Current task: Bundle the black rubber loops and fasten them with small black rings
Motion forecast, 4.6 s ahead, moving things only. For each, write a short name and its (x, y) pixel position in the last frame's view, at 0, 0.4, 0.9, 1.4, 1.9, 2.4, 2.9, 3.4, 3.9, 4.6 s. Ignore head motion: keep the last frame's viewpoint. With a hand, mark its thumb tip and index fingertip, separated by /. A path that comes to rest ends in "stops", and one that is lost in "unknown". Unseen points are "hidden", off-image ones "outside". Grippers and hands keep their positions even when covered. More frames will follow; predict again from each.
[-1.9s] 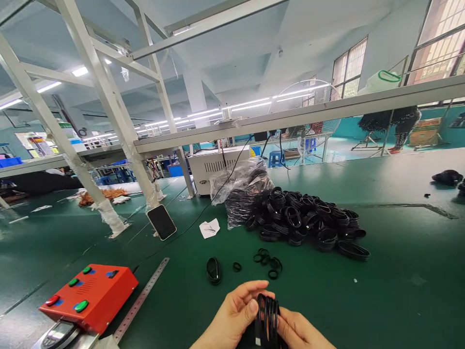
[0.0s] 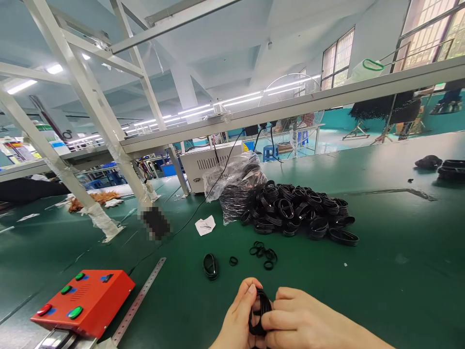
bundle of black loops: (259, 311) (260, 312) (264, 310) (263, 325) (264, 315) (209, 271) (219, 276) (218, 277) (220, 279) (238, 296)
left hand: (255, 278)/(260, 284) (257, 281)/(263, 287) (262, 293)/(269, 282) (270, 330)/(266, 316) (266, 323)/(264, 319) (224, 255)/(226, 263) (235, 263)/(235, 277) (235, 264)/(233, 278) (237, 266)/(236, 277) (251, 311)/(247, 259)
right hand: (272, 335)/(271, 348) (274, 315)/(270, 330) (272, 299)/(262, 292) (275, 306)/(268, 318) (274, 324)/(255, 295) (241, 256)/(240, 263) (232, 269)/(240, 277) (233, 266)/(238, 270) (238, 298)/(234, 300) (248, 306)/(241, 289)

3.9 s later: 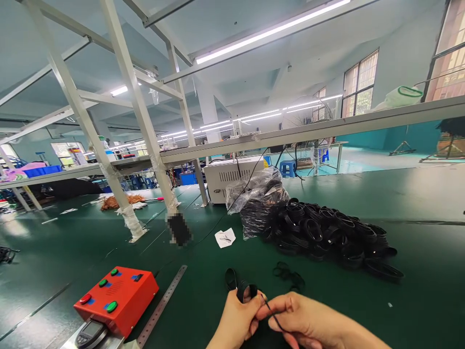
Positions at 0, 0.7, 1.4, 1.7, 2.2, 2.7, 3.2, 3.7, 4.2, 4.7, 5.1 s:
bundle of black loops: (247, 294) (267, 315) (263, 309) (269, 308) (263, 297) (263, 301) (264, 298) (270, 304) (271, 307) (280, 317) (281, 311)
left hand: (265, 282)/(262, 295) (282, 335)/(274, 277) (256, 279)/(276, 287) (259, 283)/(280, 290) (278, 311)/(269, 279) (287, 322)/(270, 284) (286, 327)/(270, 280) (289, 335)/(278, 286) (289, 334)/(278, 286) (281, 322)/(280, 281) (298, 335)/(277, 277)
right hand: (268, 317)/(262, 320) (279, 329)/(271, 308) (275, 290)/(271, 280) (280, 347)/(256, 271) (274, 343)/(259, 271) (274, 299)/(280, 319) (270, 296)/(275, 303) (271, 305)/(284, 311) (268, 309)/(284, 314) (276, 303)/(282, 300) (275, 284)/(293, 303)

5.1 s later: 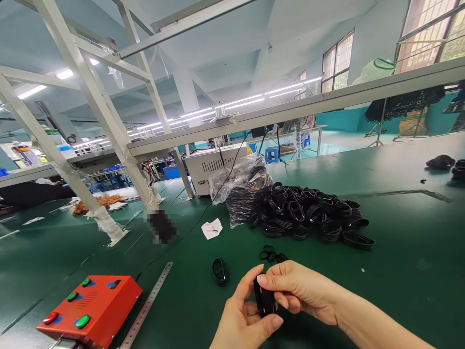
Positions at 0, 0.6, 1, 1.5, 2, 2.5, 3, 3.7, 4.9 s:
bundle of black loops: (264, 298) (273, 301) (273, 302) (279, 310) (269, 304) (265, 298) (266, 299) (276, 325) (280, 334)
left hand: (282, 318)/(261, 264) (294, 340)/(270, 279) (295, 343)/(272, 280) outside/(278, 288) (281, 323)/(268, 276) (267, 298)/(262, 268) (269, 298)/(263, 271) (278, 329)/(280, 293) outside/(283, 304)
right hand: (258, 274)/(277, 287) (274, 307)/(282, 303) (275, 315)/(291, 320) (284, 334)/(299, 329) (282, 331)/(288, 316) (271, 322)/(277, 329) (283, 318)/(283, 321) (282, 330)/(293, 348) (286, 308)/(285, 310)

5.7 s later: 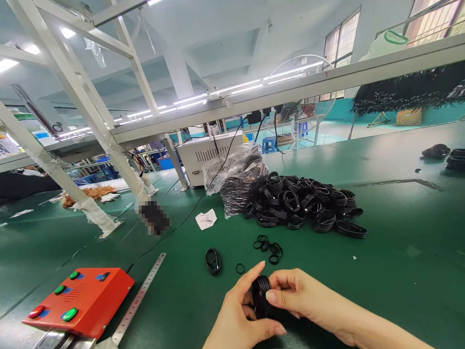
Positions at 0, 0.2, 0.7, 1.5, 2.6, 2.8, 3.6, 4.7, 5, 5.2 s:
bundle of black loops: (263, 298) (265, 291) (264, 291) (260, 298) (265, 312) (266, 315) (260, 291) (295, 205) hidden hidden
bundle of black loops: (214, 261) (214, 261) (214, 261) (214, 261) (214, 261) (214, 261) (214, 261) (211, 266) (237, 261) (263, 285)
left hand: (284, 332)/(260, 262) (252, 275)/(260, 262) (259, 292)/(258, 262) (272, 316)/(264, 266) outside/(267, 289) outside/(267, 289) (249, 273)/(258, 258) (221, 264)/(212, 261) (236, 268)/(232, 267) (266, 302)/(264, 290)
right hand: (266, 287)/(273, 295) (275, 282)/(277, 288) (270, 275)/(276, 272) (269, 305)/(267, 292) (289, 311)/(283, 305) (288, 301)/(278, 297) (265, 300)/(267, 267) (292, 208)/(290, 192) (272, 276)/(261, 263) (274, 280)/(271, 264)

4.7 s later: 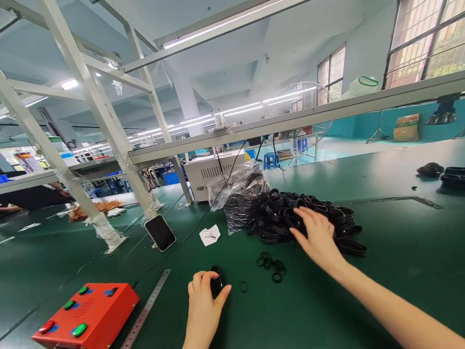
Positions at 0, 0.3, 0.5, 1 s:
bundle of black loops: (217, 281) (243, 276) (268, 301) outside
left hand: (226, 280)/(218, 276) (241, 283)/(237, 282) (270, 316)/(268, 306) (296, 342)/(280, 343)
right hand: (294, 224)/(292, 208) (276, 292)/(266, 279) (278, 295)/(275, 279) (302, 334)/(311, 339)

